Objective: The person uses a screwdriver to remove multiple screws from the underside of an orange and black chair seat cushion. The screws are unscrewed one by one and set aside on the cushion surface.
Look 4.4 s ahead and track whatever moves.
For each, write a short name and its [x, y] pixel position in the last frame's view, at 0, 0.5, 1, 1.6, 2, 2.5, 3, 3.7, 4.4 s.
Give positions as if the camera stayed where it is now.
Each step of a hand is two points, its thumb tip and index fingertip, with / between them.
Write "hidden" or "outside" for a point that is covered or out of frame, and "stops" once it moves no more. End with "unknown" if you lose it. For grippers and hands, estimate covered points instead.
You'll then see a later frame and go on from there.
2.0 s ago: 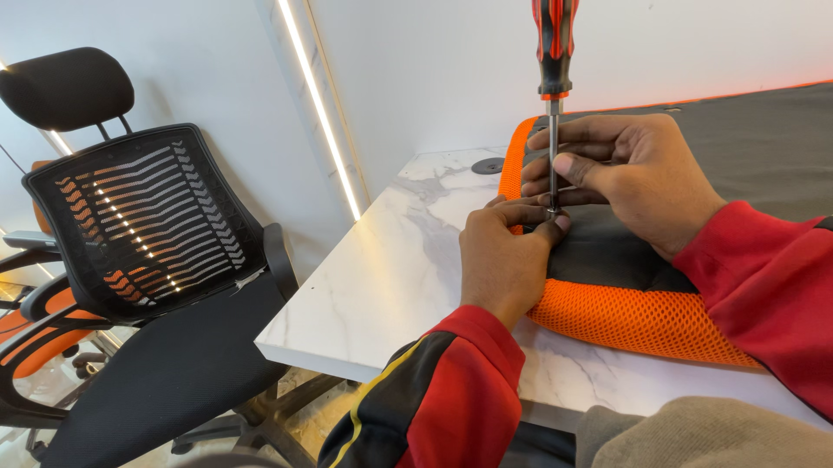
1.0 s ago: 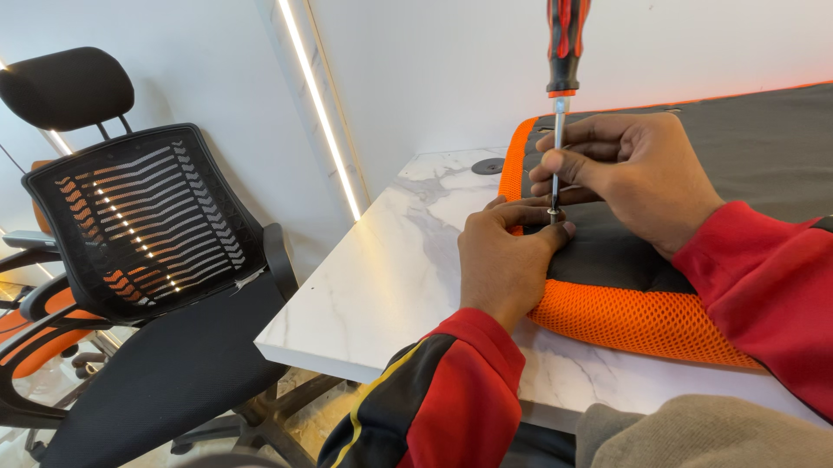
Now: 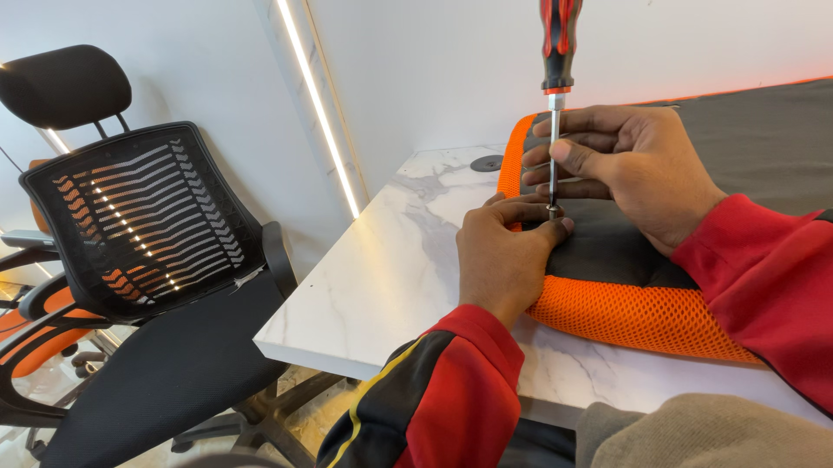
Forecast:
red and black screwdriver: [557, 88] [540, 93] [563, 89] [550, 94] [574, 91] [563, 92] [566, 92] [557, 95] [549, 96]
right hand: [560, 149]/[542, 133] [555, 159]/[545, 144] [556, 158]/[551, 137] [551, 162]/[545, 148] [557, 159]/[553, 140] [561, 159]/[549, 133] [554, 160]/[551, 141] [551, 164]/[545, 147] [553, 167]/[551, 145]

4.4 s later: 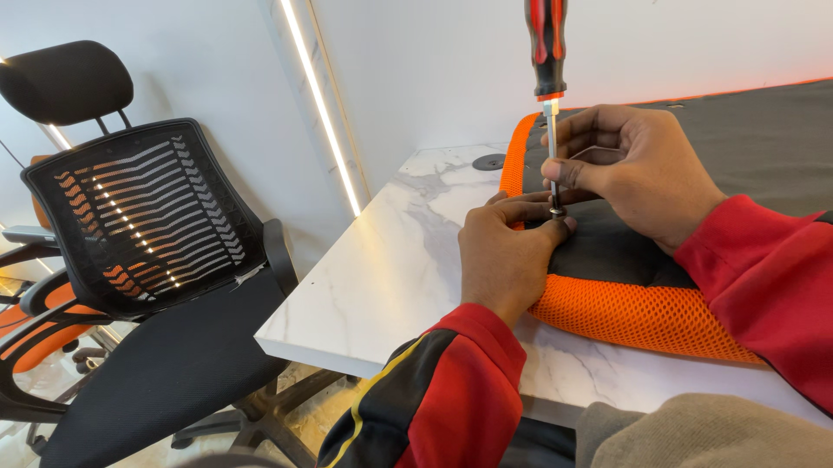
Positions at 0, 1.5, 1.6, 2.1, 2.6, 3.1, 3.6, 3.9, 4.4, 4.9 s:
red and black screwdriver: [551, 94] [570, 92] [574, 93] [584, 93] [561, 95] [564, 95] [580, 96] [568, 96] [571, 96] [578, 96]
right hand: [554, 166]/[553, 143] [564, 159]/[543, 137] [562, 162]/[557, 143] [565, 159]/[547, 141] [557, 163]/[541, 146] [562, 161]/[556, 144] [566, 147]/[548, 134] [558, 155]/[554, 137] [564, 160]/[559, 134] [569, 144]/[553, 137]

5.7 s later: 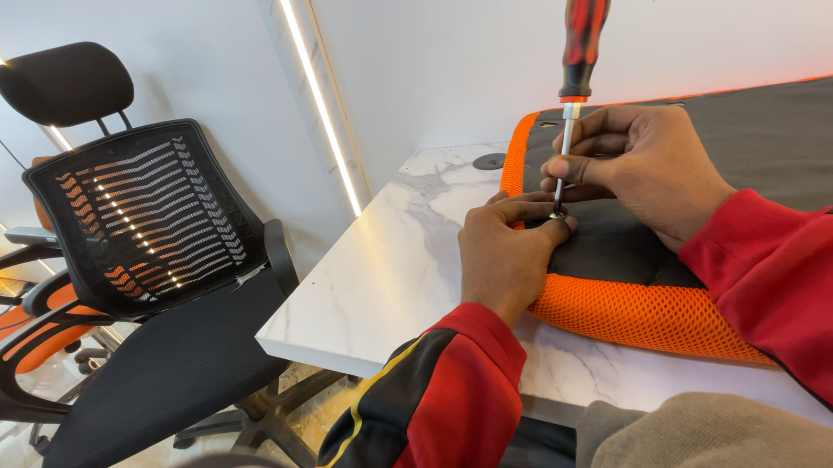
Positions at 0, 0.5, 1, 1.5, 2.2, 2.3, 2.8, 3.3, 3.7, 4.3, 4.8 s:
red and black screwdriver: [574, 96] [571, 97] [557, 98] [568, 98] [541, 102] [544, 101] [552, 100] [592, 99] [587, 99] [561, 99] [559, 101]
left hand: [571, 222]/[559, 205] [572, 222]/[556, 207] [572, 221]/[559, 204] [570, 222]/[560, 205] [572, 222]/[556, 204] [573, 221]/[554, 205] [573, 226]/[556, 203] [575, 227]/[557, 206] [566, 222]/[559, 203] [545, 220]/[532, 200] [524, 216]/[548, 211]
right hand: [560, 161]/[553, 144] [558, 169]/[548, 148] [562, 164]/[544, 140] [557, 166]/[558, 141] [548, 173]/[549, 151] [554, 160]/[540, 143] [564, 158]/[547, 144] [570, 155]/[544, 145] [567, 153]/[555, 143] [563, 164]/[534, 142] [562, 157]/[553, 141]

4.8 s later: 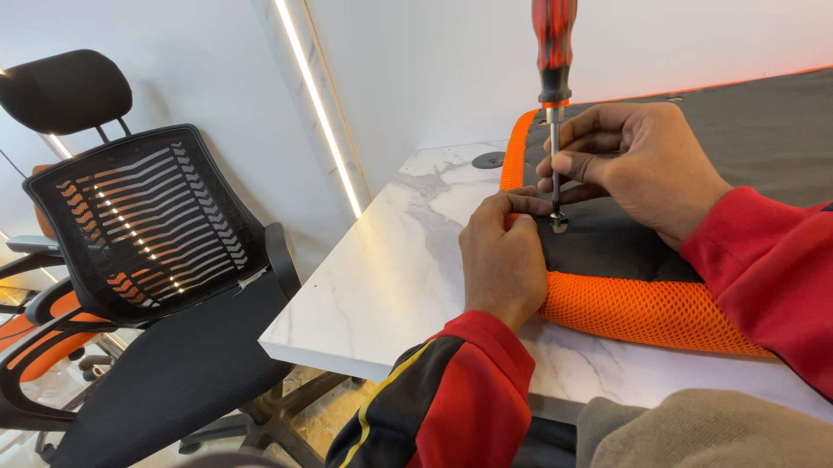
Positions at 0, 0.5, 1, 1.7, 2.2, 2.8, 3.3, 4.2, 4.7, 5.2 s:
red and black screwdriver: [554, 101] [555, 99] [568, 99] [560, 100] [553, 101] [574, 96] [568, 96] [567, 96] [575, 94] [566, 95]
left hand: [522, 216]/[546, 211] [565, 223]/[549, 216] [562, 217]/[567, 202] [573, 222]/[546, 224] [570, 225]/[544, 222] [570, 221]/[540, 220] [571, 222]/[545, 218] [561, 218]/[552, 209] [574, 216]/[547, 218] [572, 218]/[549, 219]
right hand: [559, 157]/[550, 141] [558, 158]/[550, 140] [555, 158]/[551, 140] [551, 162]/[552, 146] [557, 162]/[539, 137] [558, 155]/[554, 144] [567, 149]/[545, 133] [561, 152]/[553, 138] [552, 161]/[566, 148] [558, 148]/[541, 134]

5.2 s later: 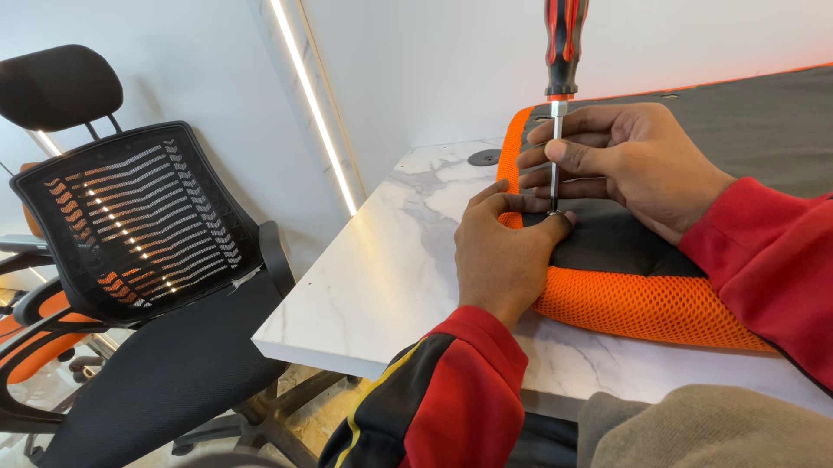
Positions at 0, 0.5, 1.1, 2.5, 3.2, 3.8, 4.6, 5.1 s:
red and black screwdriver: [561, 95] [564, 97] [538, 165] [608, 92] [569, 97] [569, 99] [561, 102] [554, 103]
left hand: [568, 217]/[545, 218] [569, 219]/[537, 213] [565, 224]/[522, 198] [566, 220]/[544, 207] [560, 217]/[548, 215] [562, 221]/[543, 223] [565, 224]/[535, 212] [565, 225]/[538, 223]
right hand: [554, 147]/[536, 133] [560, 157]/[539, 140] [572, 147]/[567, 152] [578, 146]/[563, 129] [558, 159]/[547, 145] [554, 163]/[542, 146] [557, 155]/[534, 134] [549, 164]/[548, 149]

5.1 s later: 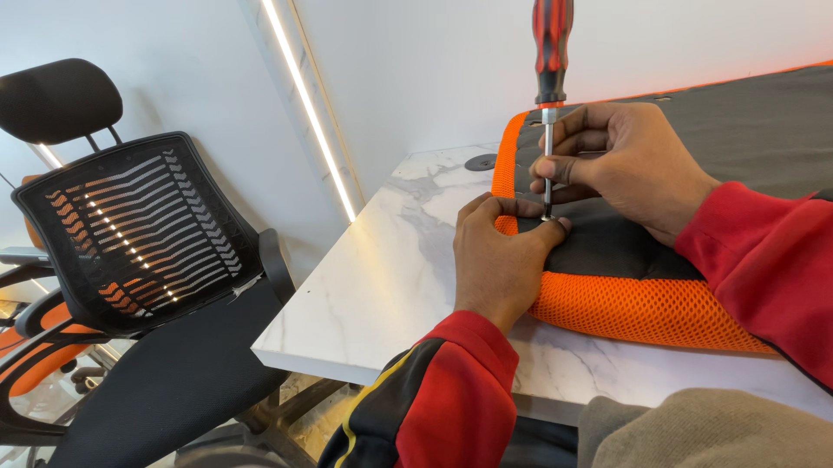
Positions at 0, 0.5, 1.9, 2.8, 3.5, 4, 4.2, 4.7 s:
red and black screwdriver: [551, 103] [558, 102] [558, 108] [566, 103] [560, 106] [568, 103] stops
left hand: [562, 224]/[536, 222] [562, 225]/[536, 222] [562, 224]/[537, 218] [543, 223]/[545, 204] [548, 224]/[547, 216] [547, 223]/[554, 209] [564, 224]/[543, 212] [549, 222]/[551, 212]

